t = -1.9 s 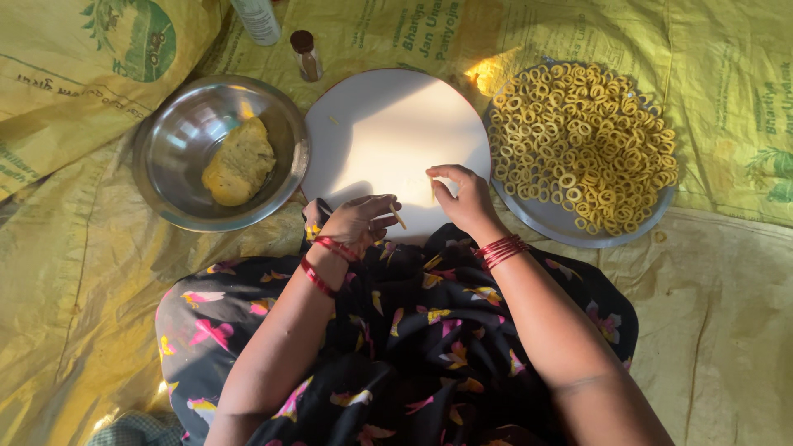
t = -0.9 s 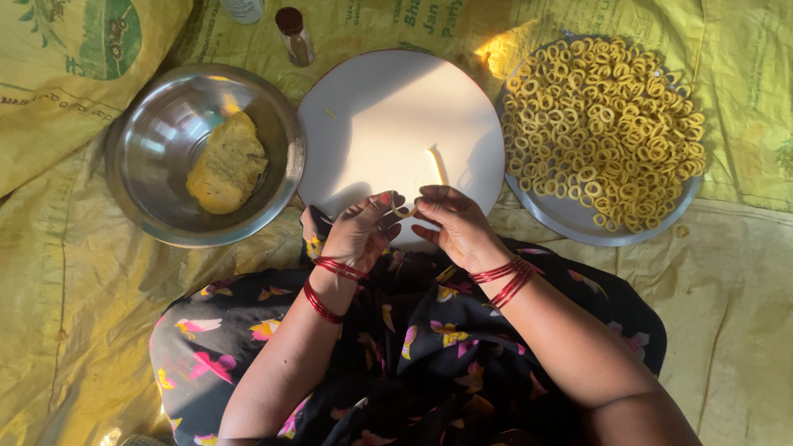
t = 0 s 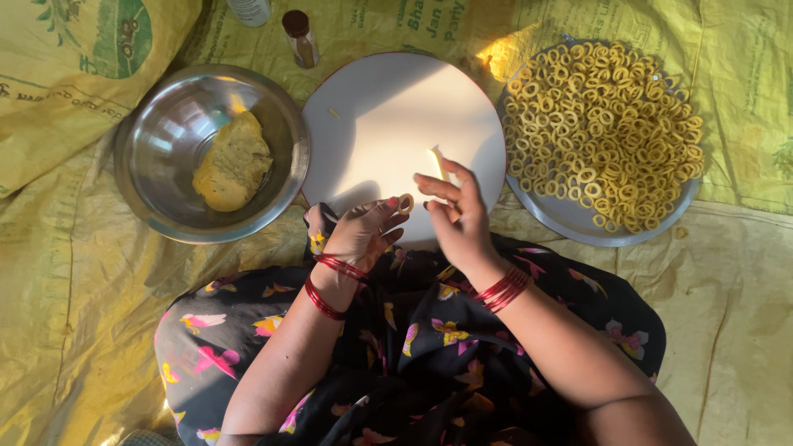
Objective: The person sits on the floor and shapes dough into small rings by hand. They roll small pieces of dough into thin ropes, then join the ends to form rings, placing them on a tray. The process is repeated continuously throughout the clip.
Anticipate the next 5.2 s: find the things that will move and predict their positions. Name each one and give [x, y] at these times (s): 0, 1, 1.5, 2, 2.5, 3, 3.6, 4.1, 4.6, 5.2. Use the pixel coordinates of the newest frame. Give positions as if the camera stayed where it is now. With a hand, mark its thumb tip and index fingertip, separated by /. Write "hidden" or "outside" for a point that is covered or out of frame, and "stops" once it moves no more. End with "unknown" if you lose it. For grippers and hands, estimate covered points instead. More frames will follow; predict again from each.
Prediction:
thin dough strip / ring: [405, 203] [415, 205] [412, 203] [402, 202] [408, 215] [671, 105] [572, 172] hidden hidden hidden
thin dough strip / ring: [439, 164] [439, 164] [439, 164] [439, 164] [439, 164] [439, 164] [439, 164] [439, 164] [429, 173] [409, 266]
left hand: [388, 203]/[397, 203] [386, 200]/[402, 200] [401, 210]/[404, 206] [380, 197]/[392, 195] [402, 217]/[400, 209] [380, 197]/[369, 194] [379, 198]/[373, 193] [370, 189]/[369, 182] [366, 191]/[366, 184] [410, 225]/[420, 211]
right hand: [429, 204]/[437, 165] [429, 205]/[434, 171] [432, 201]/[432, 173] [437, 198]/[425, 187] [436, 193]/[405, 204] [672, 116]/[690, 96] [572, 175]/[572, 169] [509, 164]/[507, 160] [430, 162]/[435, 160] [426, 223]/[419, 219]

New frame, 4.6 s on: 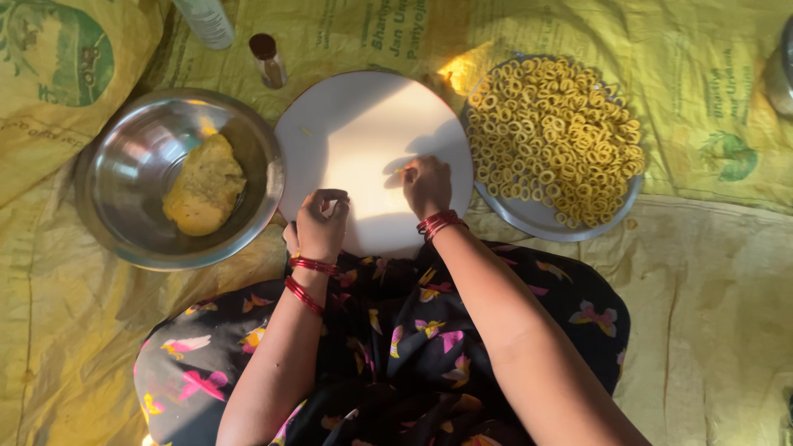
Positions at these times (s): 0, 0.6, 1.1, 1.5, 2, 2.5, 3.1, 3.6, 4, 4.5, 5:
thin dough strip / ring: [408, 177] [407, 260] [382, 247] [402, 237] [400, 250] [393, 244] [395, 239] [387, 254] [397, 239] [392, 239] [423, 250]
left hand: [344, 200]/[344, 193] [391, 229]/[400, 215] [358, 211]/[366, 207] [373, 221]/[382, 214] [375, 224]/[382, 219] [367, 216]/[381, 214] [364, 216]/[375, 218] [356, 213]/[368, 222] [356, 218]/[367, 214] [342, 212]/[366, 208] [387, 237]/[384, 232]
right hand: [403, 169]/[408, 166] [406, 226]/[400, 223] [400, 239]/[394, 233] [406, 213]/[400, 201] [397, 228]/[382, 206] [421, 217]/[425, 185] [422, 213]/[419, 192] [422, 212]/[419, 191] [421, 212]/[419, 192] [420, 212]/[418, 192] [416, 209]/[385, 219]

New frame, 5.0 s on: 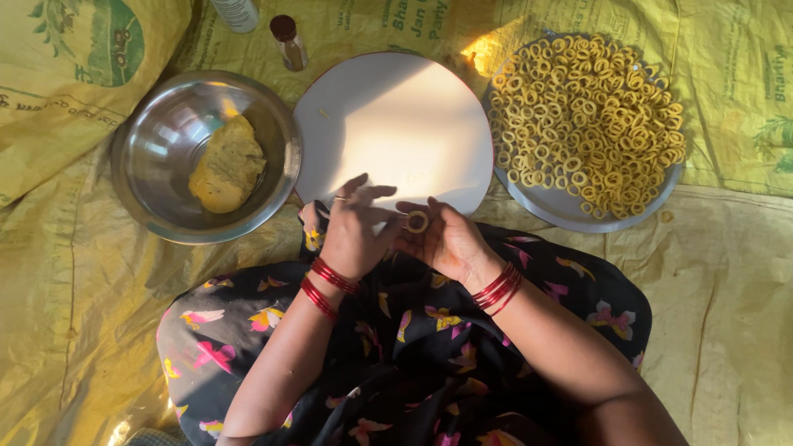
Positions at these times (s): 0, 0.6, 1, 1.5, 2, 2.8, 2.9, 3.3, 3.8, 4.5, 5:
thin dough strip / ring: [416, 222] [658, 146] [595, 170] hidden hidden hidden hidden hidden hidden hidden hidden
large yellow dough lump: [227, 165] [227, 165] [227, 165] [227, 165] [227, 165] [239, 157] [237, 159] [233, 156] [238, 161] [255, 174] [259, 166]
left hand: [401, 222]/[398, 217] [354, 188]/[357, 196] [350, 182]/[359, 192] [273, 180]/[275, 172] [130, 183]/[133, 196] [239, 191]/[208, 168] [233, 189]/[202, 162] [225, 190]/[196, 163] [240, 203]/[195, 169] [222, 193]/[212, 168] [231, 204]/[216, 162]
right hand: [432, 196]/[401, 205] [687, 128]/[648, 125] [634, 136]/[593, 159] [658, 134]/[617, 146] [498, 145]/[508, 158] [249, 146]/[229, 135] [247, 146]/[225, 137] [240, 150]/[223, 149] [256, 160]/[240, 162] [278, 174]/[252, 162] [238, 176]/[235, 175]

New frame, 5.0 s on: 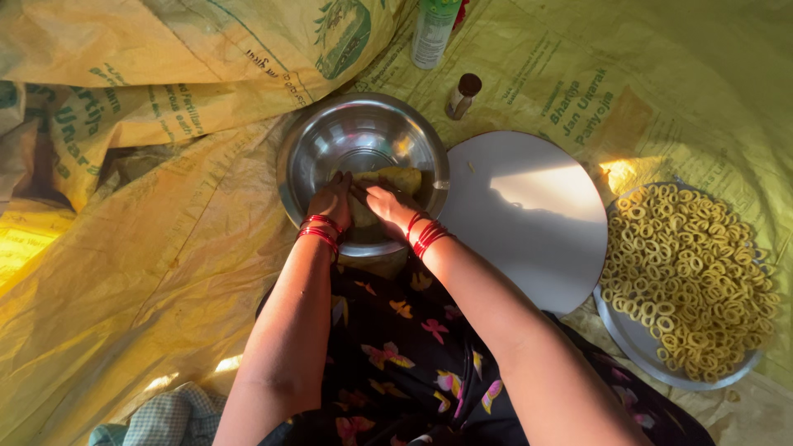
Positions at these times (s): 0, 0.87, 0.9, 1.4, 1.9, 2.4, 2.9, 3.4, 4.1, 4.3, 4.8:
small dough piece / thick rope: hidden hidden hidden hidden hidden hidden [408, 197] [526, 239] [536, 249] stops
left hand: [345, 213]/[350, 171] [340, 225]/[344, 183] [339, 223]/[343, 183] [347, 232]/[348, 185] [353, 225]/[352, 186] [352, 220]/[348, 186] [351, 228]/[347, 188] [350, 207]/[346, 195] [345, 219]/[344, 189] [348, 210]/[346, 193] [454, 235]/[439, 230]
right hand: [360, 191]/[354, 188] [364, 202]/[365, 204] [365, 203]/[366, 206] [403, 210]/[389, 187] [386, 212]/[385, 205] [380, 212]/[378, 211] [403, 195]/[421, 187] [530, 235]/[532, 232] [567, 256]/[570, 252] [566, 252]/[565, 254] [531, 260]/[540, 246]

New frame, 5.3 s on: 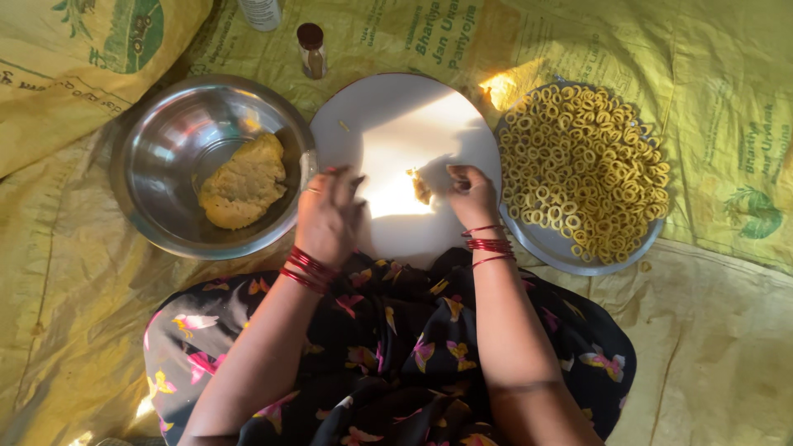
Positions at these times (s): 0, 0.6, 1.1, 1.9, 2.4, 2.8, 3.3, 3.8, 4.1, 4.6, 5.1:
small dough piece / thick rope: [420, 188] [418, 189] hidden hidden [394, 198] [424, 202] [425, 198] [426, 195] [456, 230] [454, 224] [452, 218]
left hand: [364, 201]/[357, 177] [381, 221]/[386, 196] [348, 199]/[347, 191] [348, 198]/[338, 187] [351, 203]/[341, 198] [353, 212]/[345, 203] [356, 242]/[360, 206] [362, 248]/[367, 208] [358, 230]/[364, 215] [362, 218]/[364, 216] [376, 218]/[355, 218]
right hand: [450, 186]/[450, 170] [418, 203]/[419, 170] [398, 175]/[422, 148] [388, 164]/[411, 129] [382, 202]/[392, 190] [433, 198]/[446, 179] [440, 140]/[481, 121] [414, 196]/[449, 171] [390, 233]/[422, 200] [433, 132]/[468, 113] [390, 212]/[410, 182]

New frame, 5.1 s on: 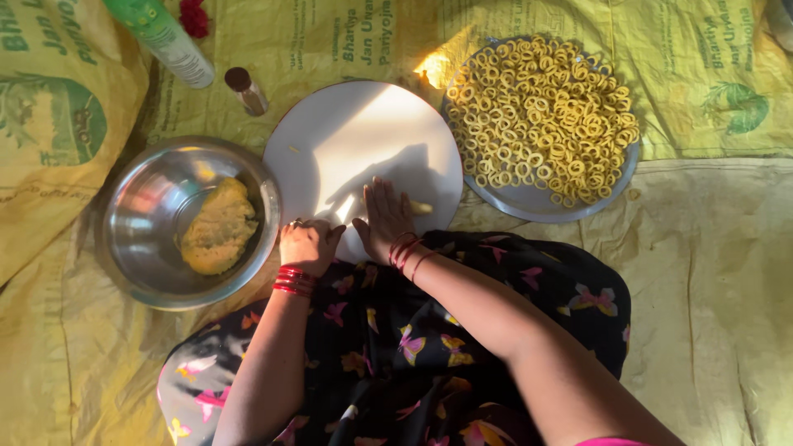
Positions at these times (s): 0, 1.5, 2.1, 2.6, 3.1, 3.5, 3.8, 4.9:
small dough piece / thick rope: [414, 207] [398, 204] stops
left hand: [342, 229]/[324, 235] [400, 318]/[395, 316] [318, 233]/[309, 234] [311, 232]/[306, 231] stops
right hand: [358, 219]/[369, 185] [456, 168]/[460, 157] [457, 154]/[462, 146] [450, 169]/[456, 143] [459, 148]/[462, 146] [466, 143]/[467, 147] [459, 153]/[459, 146] [455, 152]/[455, 140]

